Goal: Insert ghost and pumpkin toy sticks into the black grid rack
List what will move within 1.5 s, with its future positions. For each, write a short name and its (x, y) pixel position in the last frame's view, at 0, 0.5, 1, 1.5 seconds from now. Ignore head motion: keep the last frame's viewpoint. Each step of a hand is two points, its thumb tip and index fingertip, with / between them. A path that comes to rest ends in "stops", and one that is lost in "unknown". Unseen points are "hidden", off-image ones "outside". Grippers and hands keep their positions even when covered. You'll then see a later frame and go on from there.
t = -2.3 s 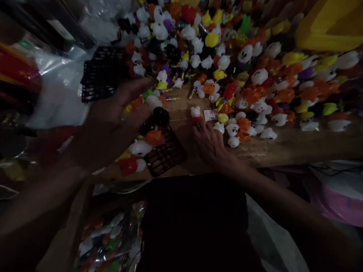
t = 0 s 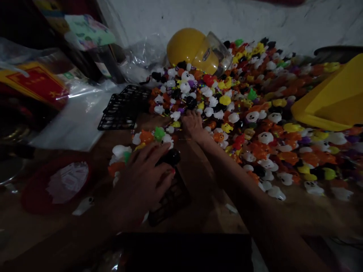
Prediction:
yellow and purple toy stick: (176, 124) (188, 165) (190, 159) (184, 165)
right hand: (186, 123)/(181, 121) (197, 165)/(195, 160) (197, 174)/(192, 171) (179, 177)/(177, 175)

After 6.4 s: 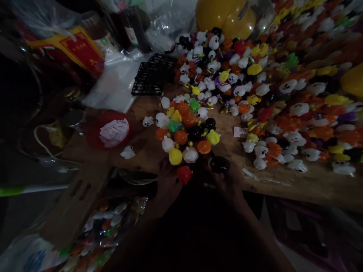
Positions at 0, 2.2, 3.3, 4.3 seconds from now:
black grid rack: (200, 165) (196, 157) (213, 161) (213, 161)
black round toy stick: (220, 164) (209, 167) hidden hidden
left hand: (185, 169)/(187, 165) (184, 167)/(181, 164) (213, 171)/(216, 159) (209, 158)/(205, 155)
right hand: (210, 166)/(208, 166) (207, 169)/(204, 169) (197, 172)/(194, 166) unknown

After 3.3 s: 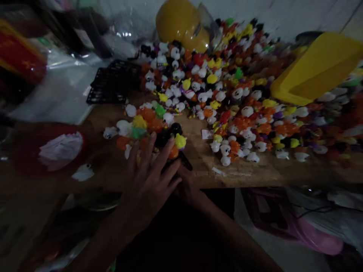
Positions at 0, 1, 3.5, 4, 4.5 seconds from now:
white toy stick with red face: hidden hidden (201, 102) (198, 158) (181, 163)
left hand: (182, 174)/(183, 163) (177, 162)/(173, 160) (164, 173)/(171, 160) unknown

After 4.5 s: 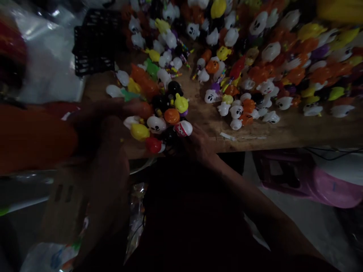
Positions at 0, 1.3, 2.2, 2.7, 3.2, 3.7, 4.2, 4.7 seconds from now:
black grid rack: (173, 144) (173, 144) (173, 144) (183, 139) (177, 126) stops
white toy stick with red face: (183, 129) (176, 109) stops
orange pumpkin toy stick: hidden (222, 111) (188, 96) stops
red toy stick: (237, 69) (237, 69) (237, 69) (239, 51) (221, 110) (168, 145) (172, 153) (147, 166)
right hand: (179, 133)/(179, 139) (202, 129)/(202, 129) (207, 118)/(202, 113) (234, 72)/(244, 59) (214, 127)/(215, 127) (185, 153)/(180, 153) (222, 97)/(215, 90) (208, 115)/(211, 116)

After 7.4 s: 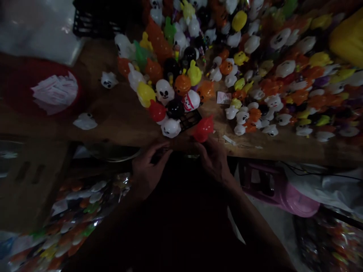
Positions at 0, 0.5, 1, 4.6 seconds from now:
red toy stick: (203, 129) (210, 122) (218, 129) (176, 123)
left hand: (170, 150)/(169, 143) (171, 137)/(167, 136) (170, 137)/(165, 136) (180, 123)/(179, 116)
right hand: (193, 143)/(189, 146) (197, 137)/(197, 139) (210, 137)/(202, 136) (261, 66)/(255, 70)

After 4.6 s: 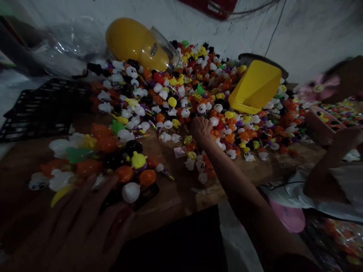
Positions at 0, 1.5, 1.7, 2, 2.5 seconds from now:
white figure toy stick: hidden (165, 190) (161, 183) (147, 226) outside
left hand: (129, 209)/(127, 201) (121, 208)/(126, 185) (114, 211)/(118, 181) (128, 268)/(117, 236) (135, 255)/(134, 237)
right hand: (195, 124)/(193, 124) (159, 198)/(156, 200) (149, 196)/(147, 197) (149, 227)/(138, 218) (161, 194)/(157, 188)

